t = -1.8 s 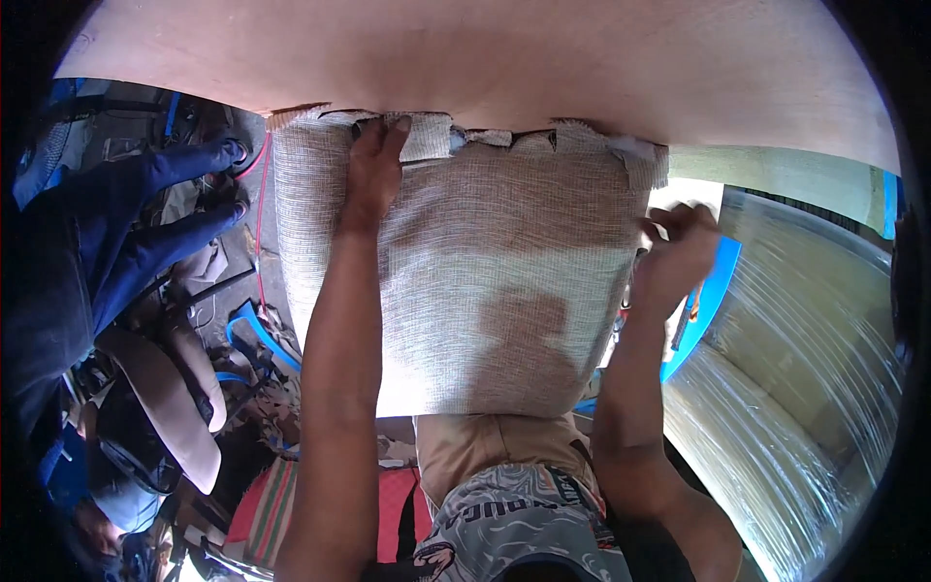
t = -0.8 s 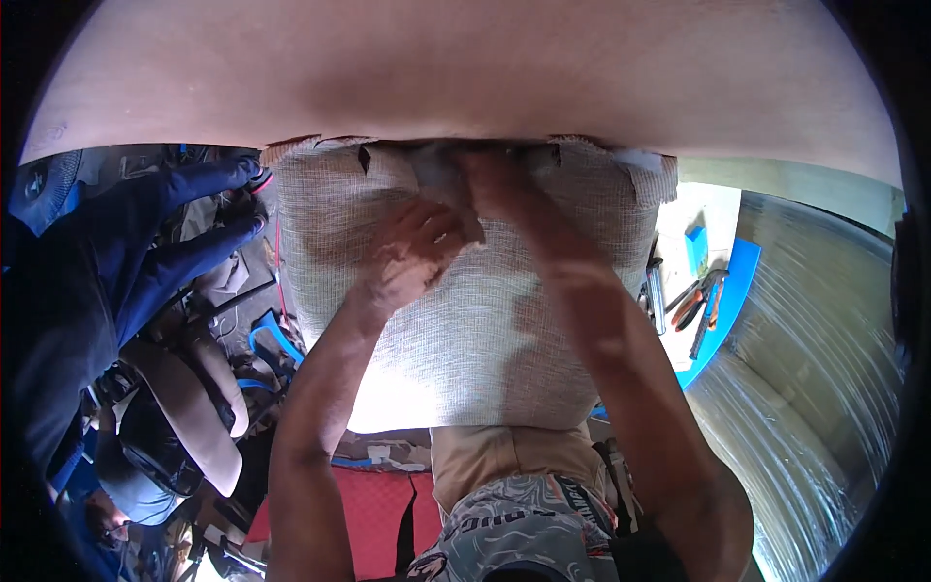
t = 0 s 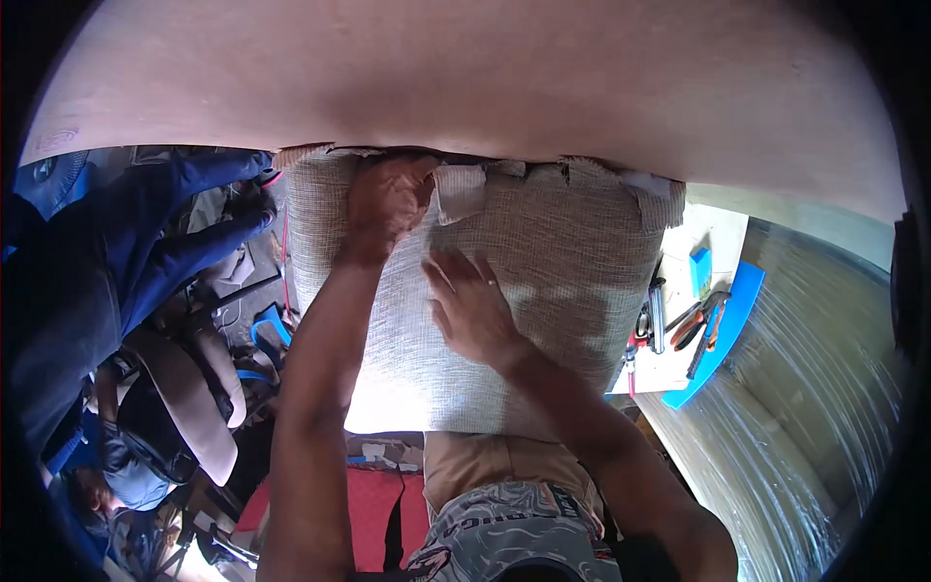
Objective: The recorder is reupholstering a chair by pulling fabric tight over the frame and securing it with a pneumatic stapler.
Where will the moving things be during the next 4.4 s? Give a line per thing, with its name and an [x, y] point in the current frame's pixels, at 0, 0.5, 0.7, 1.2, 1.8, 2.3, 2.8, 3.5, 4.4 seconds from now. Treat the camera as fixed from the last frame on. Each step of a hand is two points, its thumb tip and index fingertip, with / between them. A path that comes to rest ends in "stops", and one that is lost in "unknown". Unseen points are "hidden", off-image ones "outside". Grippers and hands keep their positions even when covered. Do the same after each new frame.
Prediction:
left hand: [426, 178]/[431, 166] [438, 179]/[448, 156] [443, 261]/[439, 224] [462, 275]/[437, 224] [464, 242]/[438, 193] [471, 251]/[436, 190] [447, 221]/[445, 190] [404, 142]/[425, 151] [445, 212]/[434, 177]
right hand: [435, 299]/[432, 256] [430, 235]/[437, 182] [433, 211]/[447, 166] [477, 186]/[506, 148] [474, 248]/[476, 233] [463, 184]/[458, 171] [444, 234]/[448, 202] [419, 211]/[425, 168] [448, 177]/[456, 159]

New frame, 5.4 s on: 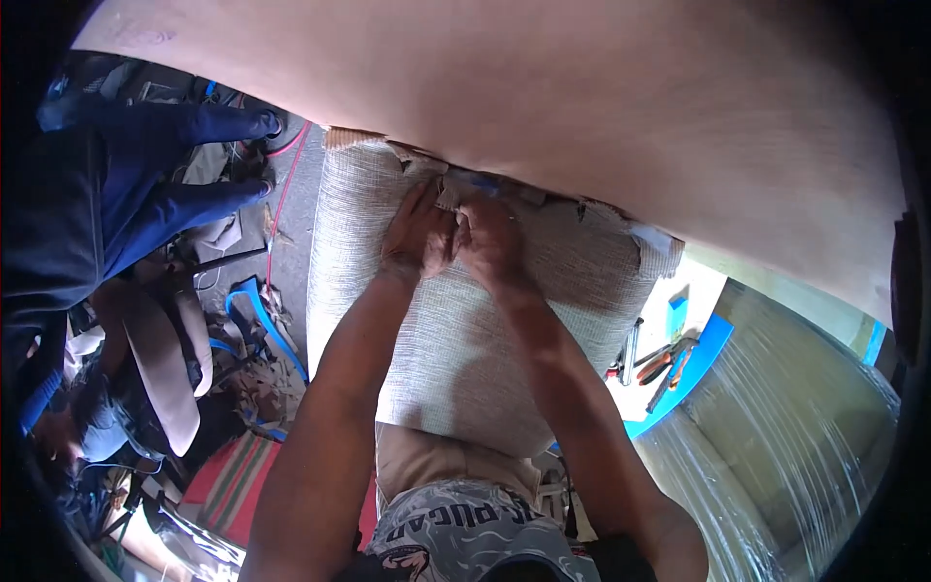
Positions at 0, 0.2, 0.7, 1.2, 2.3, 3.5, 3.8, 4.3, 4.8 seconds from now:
red and gray pneumatic stapler: [624, 355] [624, 355] [624, 355] [624, 355] [624, 355] [624, 355] [625, 353] [664, 401] [483, 205]
left hand: [456, 231]/[452, 198] [448, 232]/[451, 191] [452, 236]/[458, 191] [456, 233]/[452, 189] [464, 219]/[462, 182] [462, 209]/[461, 177] [462, 209]/[465, 177] [474, 215]/[477, 180] [488, 207]/[485, 188]
right hand: [456, 222]/[460, 199] [454, 193]/[464, 171] [450, 205]/[459, 189] [467, 203]/[481, 167] [482, 181]/[491, 179] [593, 372]/[617, 356] [591, 351]/[608, 347] [671, 416]/[679, 400] [496, 199]/[534, 203]

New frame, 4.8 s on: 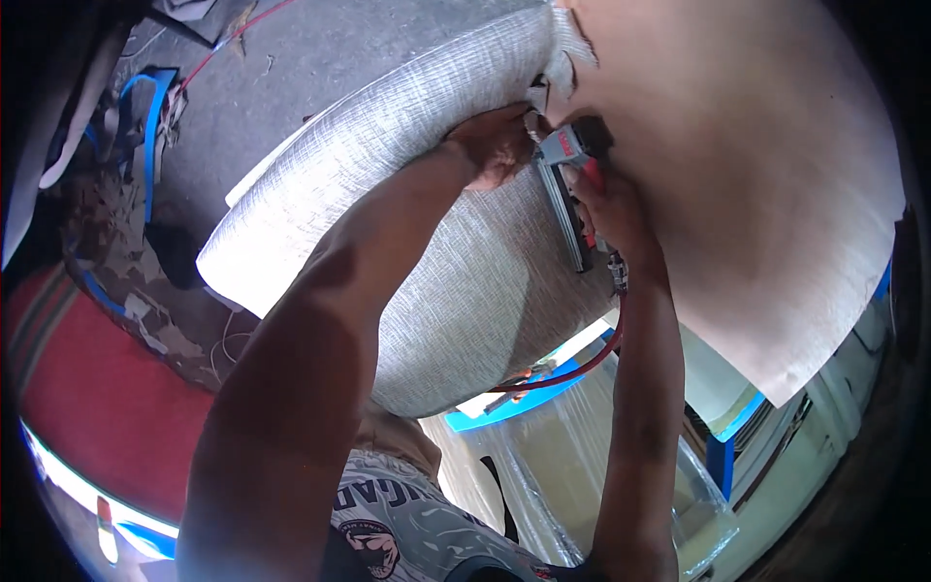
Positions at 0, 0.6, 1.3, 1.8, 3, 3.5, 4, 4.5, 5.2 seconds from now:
red and gray pneumatic stapler: [576, 172] [557, 150] [552, 143] [575, 170] [557, 159] [558, 161] [557, 155] [643, 301] [531, 346]
gray woven upholstery fabric: [425, 233] [428, 230] [427, 225] [429, 237] [422, 227] [421, 225] [420, 230] [430, 226] [460, 246]
left hand: [512, 164]/[517, 147] [507, 160]/[515, 136] [509, 160]/[511, 137] [510, 179]/[523, 138] [509, 183]/[521, 143] [506, 183]/[515, 146] [505, 181]/[518, 142] [500, 173]/[513, 131] [463, 144]/[496, 127]
right hand: [563, 171]/[575, 196] [543, 168]/[566, 169] [542, 164]/[563, 165] [559, 192]/[580, 181] [551, 188]/[566, 171] [544, 185]/[563, 173] [542, 177]/[562, 167] [592, 317]/[619, 297] [490, 346]/[509, 339]

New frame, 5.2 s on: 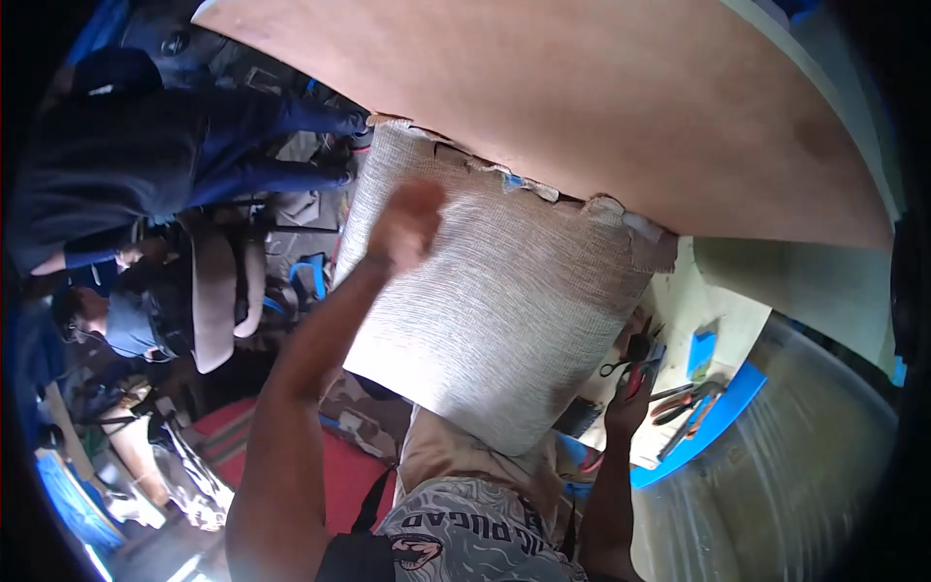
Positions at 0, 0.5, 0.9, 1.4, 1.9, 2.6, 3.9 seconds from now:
gray woven upholstery fabric: [487, 291] [481, 291] [479, 288] [471, 282] [472, 288] [479, 285] [482, 288]
left hand: [439, 221]/[446, 196] [444, 169]/[431, 151] [440, 211]/[449, 199] [435, 223]/[450, 203] [438, 223]/[445, 207] [437, 195]/[449, 166] [437, 154]/[436, 154]
right hand: [624, 382]/[647, 368] [637, 400]/[657, 394] [452, 309]/[457, 285] [436, 167]/[440, 148] [443, 165]/[450, 156] [480, 252]/[489, 225] [433, 208]/[444, 173]

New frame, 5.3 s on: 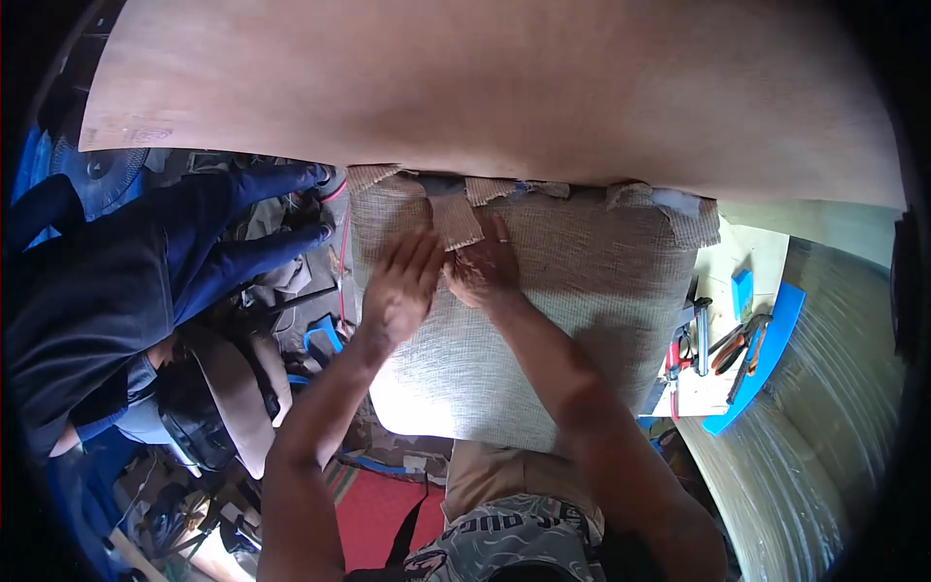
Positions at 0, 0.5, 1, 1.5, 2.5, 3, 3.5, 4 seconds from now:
gray woven upholstery fabric: [516, 310] [522, 315] [526, 316] [514, 322] [523, 316] [524, 312] [527, 323] [510, 328]
left hand: [429, 275]/[437, 245] [431, 215]/[349, 182] [439, 206]/[372, 189] [437, 202]/[366, 176] [424, 190]/[369, 188] [438, 188]/[368, 182] [436, 184]/[359, 158] [402, 286]/[353, 264]
right hand: [443, 256]/[446, 215] [458, 208]/[465, 184] [469, 214]/[469, 181] [466, 191]/[469, 169] [458, 255]/[462, 205] [516, 257]/[524, 212] [505, 382]/[511, 344] [547, 459]/[543, 437]

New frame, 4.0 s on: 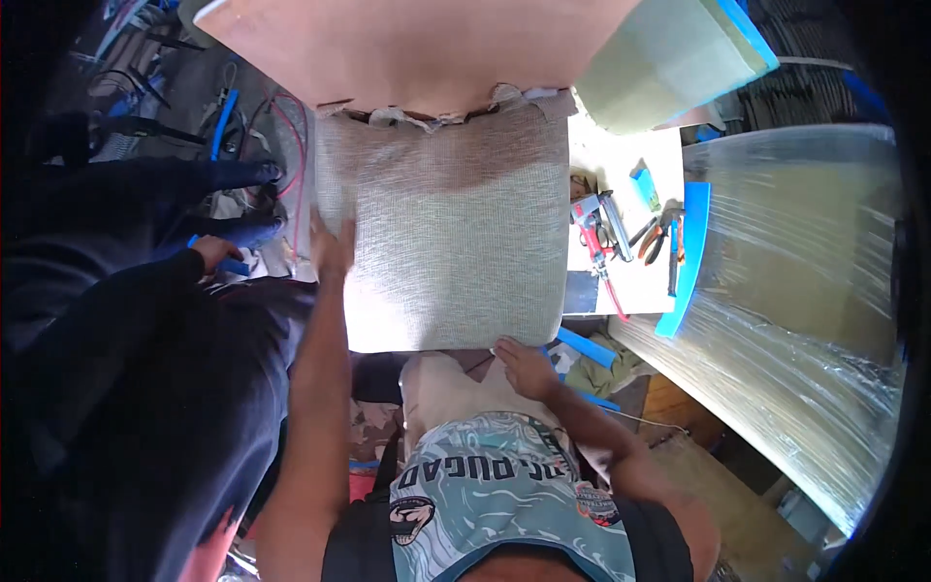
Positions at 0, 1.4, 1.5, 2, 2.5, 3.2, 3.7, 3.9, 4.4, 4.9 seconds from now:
left hand: [351, 216]/[311, 206] [434, 465]/[442, 451] [435, 480]/[445, 463] outside outside [493, 391]/[480, 382] [539, 145]/[531, 115] [558, 127]/[542, 97] [490, 123]/[487, 119] [499, 122]/[497, 117]
right hand: [507, 371]/[497, 350] [501, 364]/[506, 349] [501, 365]/[507, 351] [526, 381]/[532, 376] [540, 367]/[543, 369] [608, 302]/[609, 295] [573, 285]/[572, 263] [562, 289]/[567, 263] [568, 241]/[575, 214] [533, 127]/[524, 102]

